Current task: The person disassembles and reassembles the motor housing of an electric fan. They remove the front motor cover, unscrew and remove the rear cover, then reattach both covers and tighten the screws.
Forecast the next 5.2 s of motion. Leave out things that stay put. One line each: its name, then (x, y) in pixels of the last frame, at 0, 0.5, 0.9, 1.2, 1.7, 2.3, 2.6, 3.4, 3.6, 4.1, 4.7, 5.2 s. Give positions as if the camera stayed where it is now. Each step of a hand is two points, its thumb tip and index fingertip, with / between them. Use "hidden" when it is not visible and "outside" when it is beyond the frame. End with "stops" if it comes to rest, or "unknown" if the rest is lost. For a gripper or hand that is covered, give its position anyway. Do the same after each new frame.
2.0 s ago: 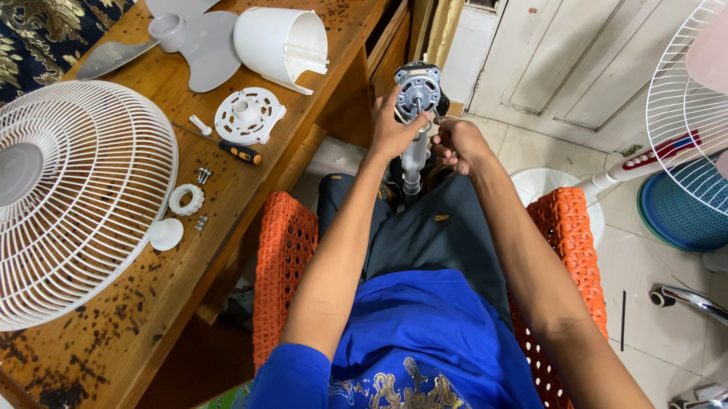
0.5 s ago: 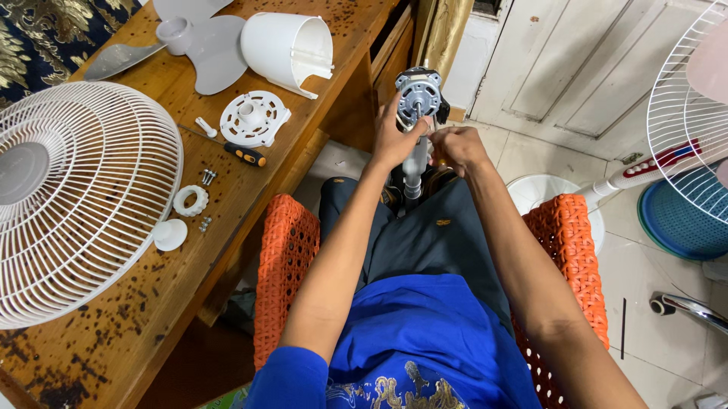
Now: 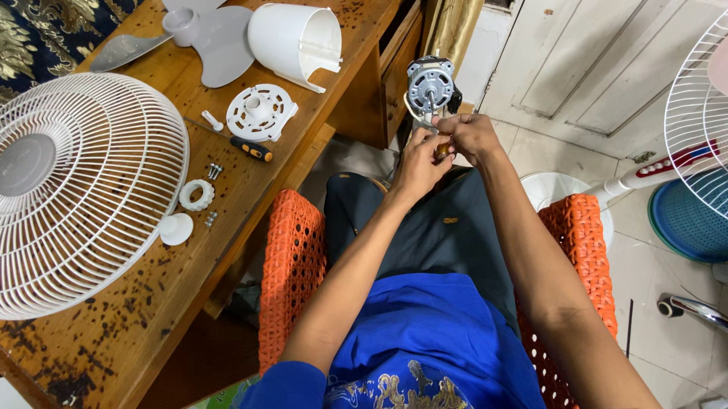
metal fan motor on white stand: (431, 89) (433, 86) (433, 82) (428, 81) (431, 90) (428, 101) stops
amber-handled screwdriver: (439, 142) (441, 133) (439, 129) (439, 121) (436, 130) (424, 140) stops
left hand: (454, 156)/(451, 138) (460, 136)/(449, 133) (457, 127)/(455, 141) (450, 129)/(447, 141) (444, 140)/(427, 132) (427, 142)/(418, 149) (432, 150)/(414, 138) (428, 143)/(422, 143) (425, 150)/(416, 141) (427, 143)/(421, 143) (424, 146)/(419, 152) (428, 153)/(414, 143)
right hand: (437, 123)/(440, 130) (450, 114)/(448, 114) (448, 110)/(445, 109) (455, 104)/(449, 100) (447, 115)/(442, 92) (451, 107)/(445, 108) (455, 111)/(452, 113) (452, 113)/(447, 114) (451, 113)/(447, 114) (450, 113)/(446, 115) (461, 114)/(448, 113) (459, 116)/(446, 113)

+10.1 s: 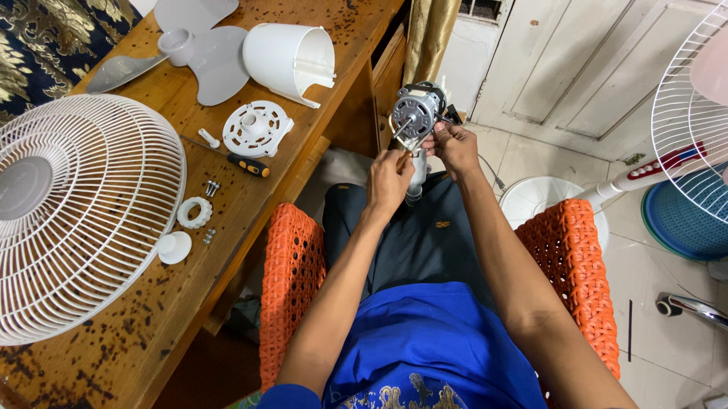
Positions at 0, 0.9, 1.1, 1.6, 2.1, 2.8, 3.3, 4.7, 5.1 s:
amber-handled screwdriver: (409, 153) (414, 151) (414, 153) (413, 155) (414, 156) (411, 143) stops
left hand: (411, 159)/(404, 153) (415, 156)/(407, 157) (416, 163)/(404, 150) (416, 161)/(407, 163) (416, 163)/(405, 165) (435, 141)/(434, 137) (428, 135)/(432, 136) stops

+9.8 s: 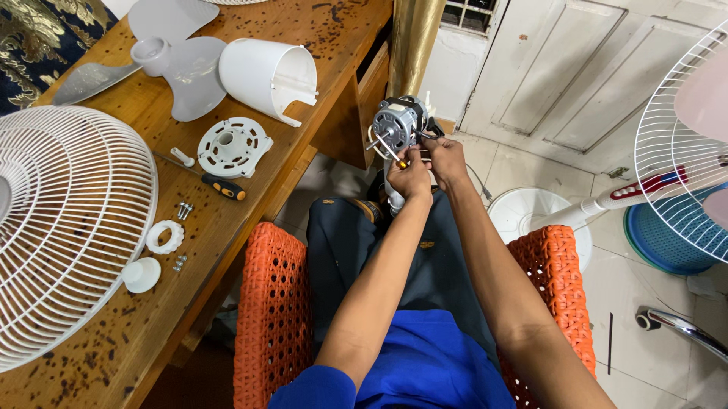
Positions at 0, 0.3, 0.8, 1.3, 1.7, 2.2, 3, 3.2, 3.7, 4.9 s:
amber-handled screwdriver: (392, 153) (392, 153) (391, 151) (392, 154) (391, 155) (391, 171) (366, 204) (363, 205) (362, 209) (356, 210)
small silver screw: hidden hidden hidden hidden hidden (420, 167) (399, 204) (396, 204) (396, 211) (387, 207)
left hand: (415, 146)/(415, 146) (414, 144)/(416, 145) (415, 143)/(417, 148) (413, 146)/(416, 151) (411, 150)/(412, 154) (413, 173)/(414, 171) (391, 208)/(392, 206) (388, 210)/(388, 207) (387, 214)/(389, 211) (382, 210)/(385, 206)
right hand: (425, 139)/(421, 145) (425, 138)/(423, 140) (425, 138)/(420, 146) (425, 143)/(420, 148) (429, 147)/(422, 148) (428, 154)/(419, 158) (411, 205)/(407, 195) (407, 206)/(405, 197) (406, 210)/(403, 201) (425, 193)/(398, 203)

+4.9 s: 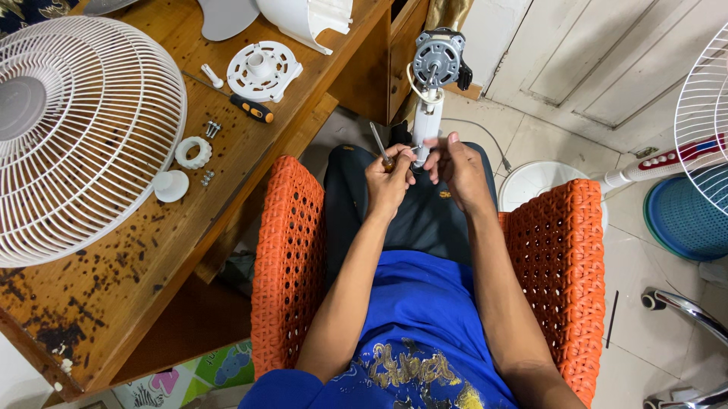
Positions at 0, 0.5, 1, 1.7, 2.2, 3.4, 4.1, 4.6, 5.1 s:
amber-handled screwdriver: (382, 151) (383, 153) (382, 152) (218, 135) (160, 158) (207, 106) (381, 84) (283, 89) hidden
small silver screw: (414, 150) (413, 153) (414, 151) (270, 107) (224, 133) hidden (210, 132) hidden hidden
left hand: (409, 153)/(412, 150) (410, 154)/(413, 150) (407, 154)/(410, 149) (245, 132)/(248, 127) (189, 153)/(205, 145) (225, 121)/(241, 109) (390, 96)/(395, 92) (234, 83)/(238, 76) (223, 109)/(221, 102)
right hand: (457, 135)/(426, 146) (455, 137)/(424, 146) (425, 146)/(415, 148) (278, 103)/(276, 97) (234, 133)/(221, 124) (254, 116)/(244, 109) (394, 125)/(389, 109) (307, 112)/(308, 97) (241, 121)/(237, 111)

